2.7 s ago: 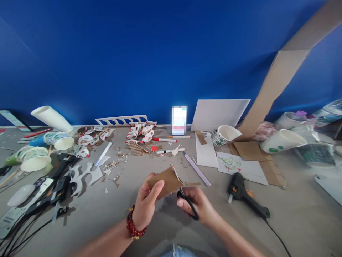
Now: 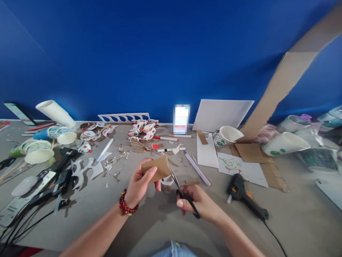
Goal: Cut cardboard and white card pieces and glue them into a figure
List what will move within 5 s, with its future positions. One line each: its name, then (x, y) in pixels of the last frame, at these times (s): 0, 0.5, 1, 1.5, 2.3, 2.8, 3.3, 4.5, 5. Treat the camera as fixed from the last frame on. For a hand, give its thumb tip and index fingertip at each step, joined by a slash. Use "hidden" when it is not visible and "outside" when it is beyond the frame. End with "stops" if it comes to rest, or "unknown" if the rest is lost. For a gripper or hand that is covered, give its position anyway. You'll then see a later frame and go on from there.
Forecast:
brown cardboard piece: (158, 169) (159, 171) (159, 170) (159, 170) (160, 173) (160, 174) (161, 176) (164, 180) (165, 180)
left hand: (156, 167)/(153, 164) (158, 168)/(156, 164) (158, 168)/(156, 165) (156, 168)/(155, 164) (158, 170)/(155, 166) (159, 171)/(157, 170) (160, 173)/(157, 171) (163, 178)/(163, 179) (164, 177)/(164, 182)
right hand: (177, 202)/(182, 206) (175, 207)/(185, 208) (175, 204)/(188, 207) (174, 202)/(187, 207) (173, 200)/(185, 207) (172, 202)/(184, 207) (174, 200)/(185, 206) (177, 201)/(174, 206) (178, 199)/(172, 206)

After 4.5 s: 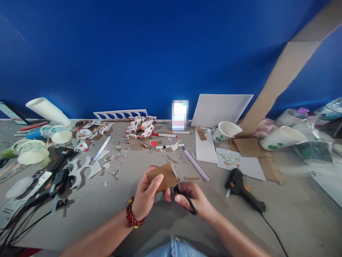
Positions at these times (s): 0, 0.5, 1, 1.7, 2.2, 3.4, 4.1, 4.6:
black-handled scissors: (179, 186) (180, 185) (180, 186) (180, 186) (181, 185) (200, 171) (206, 153) (206, 154)
brown cardboard piece: (163, 177) (164, 177) (165, 178) (167, 179) (168, 179) (142, 165) (138, 166) (138, 166)
left hand: (162, 175)/(162, 177) (162, 175)/(163, 180) (165, 177)/(165, 180) (166, 178)/(166, 183) (167, 177)/(168, 181) (139, 163)/(136, 154) (158, 180)/(161, 176) (160, 170)/(162, 168)
right hand: (176, 198)/(173, 202) (177, 196)/(171, 203) (175, 194)/(171, 202) (175, 194)/(173, 203) (175, 191)/(174, 202) (197, 177)/(212, 186) (208, 158)/(212, 155) (177, 162)/(176, 160)

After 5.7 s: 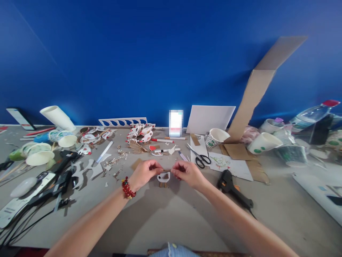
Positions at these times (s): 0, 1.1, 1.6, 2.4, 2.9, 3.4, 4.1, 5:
black-handled scissors: (198, 157) (198, 157) (198, 157) (200, 158) (205, 157) (198, 169) (189, 175) (191, 177)
small white card bird figure: (164, 177) (165, 178) (162, 173) (160, 165) (156, 159) (161, 157) (162, 148) (162, 149)
thin curved cardboard strip: (167, 170) (174, 166) (174, 168) (174, 168) (174, 168) (174, 168) hidden hidden
left hand: (163, 169)/(162, 171) (163, 180)/(161, 176) (161, 177)/(163, 170) (164, 169)/(165, 163) (162, 163)/(160, 159) (167, 157)/(166, 151) (164, 153)/(164, 141) (165, 153)/(164, 143)
right hand: (172, 170)/(174, 173) (181, 165)/(180, 168) (189, 168)/(185, 167) (203, 161)/(206, 159) (208, 158)/(209, 161) (201, 176)/(203, 176) (192, 185)/(202, 183) (194, 186)/(202, 185)

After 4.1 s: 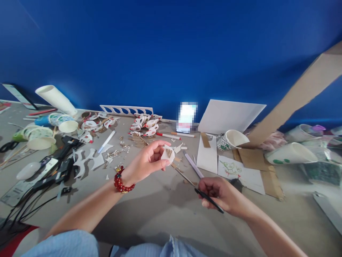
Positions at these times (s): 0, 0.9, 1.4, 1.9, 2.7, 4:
right hand: (199, 202)/(210, 199) (201, 202)/(210, 200) (203, 203)/(210, 200) (201, 203)/(211, 201) (203, 208)/(213, 204) (204, 207)/(213, 205)

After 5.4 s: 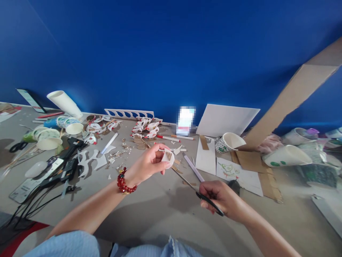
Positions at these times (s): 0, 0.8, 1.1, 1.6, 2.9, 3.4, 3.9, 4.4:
black-handled scissors: (197, 192) (196, 195) (196, 195) (194, 194) (198, 199) (200, 198) stops
left hand: (172, 163)/(171, 153) (173, 165)/(173, 154) (173, 165)/(173, 154) (172, 164)/(171, 153) (173, 168)/(172, 155) (175, 169)/(174, 156) (176, 170)/(174, 157) (175, 164)/(172, 154)
right hand: (197, 203)/(212, 203) (193, 205)/(211, 202) (194, 207)/(211, 203) (191, 203)/(205, 204) (202, 213)/(212, 210) (203, 214)/(214, 209) (203, 213)/(216, 205) (211, 221)/(213, 210)

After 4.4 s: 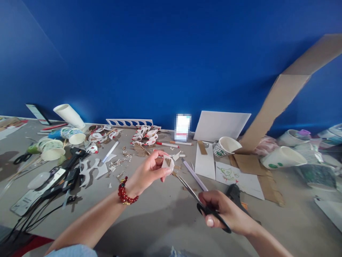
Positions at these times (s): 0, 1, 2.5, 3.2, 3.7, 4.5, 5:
black-handled scissors: (199, 201) (197, 201) (195, 195) (209, 178) (207, 169) stops
small white card bird figure: (168, 164) (168, 165) (167, 169) (164, 171) (165, 174) (149, 157) (157, 160)
black hot glue gun: (235, 195) (235, 195) (235, 195) (235, 195) (235, 195) (235, 195) (245, 208)
left hand: (172, 168)/(170, 158) (172, 171)/(170, 160) (169, 173)/(169, 162) (168, 174)/(167, 164) (167, 179)/(167, 169) (153, 160)/(151, 155) (158, 164)/(158, 162)
right hand: (208, 222)/(212, 213) (199, 216)/(212, 213) (198, 212)/(195, 210) (206, 183)/(214, 187) (209, 173)/(215, 171) (220, 173)/(220, 176) (242, 212)/(242, 205)

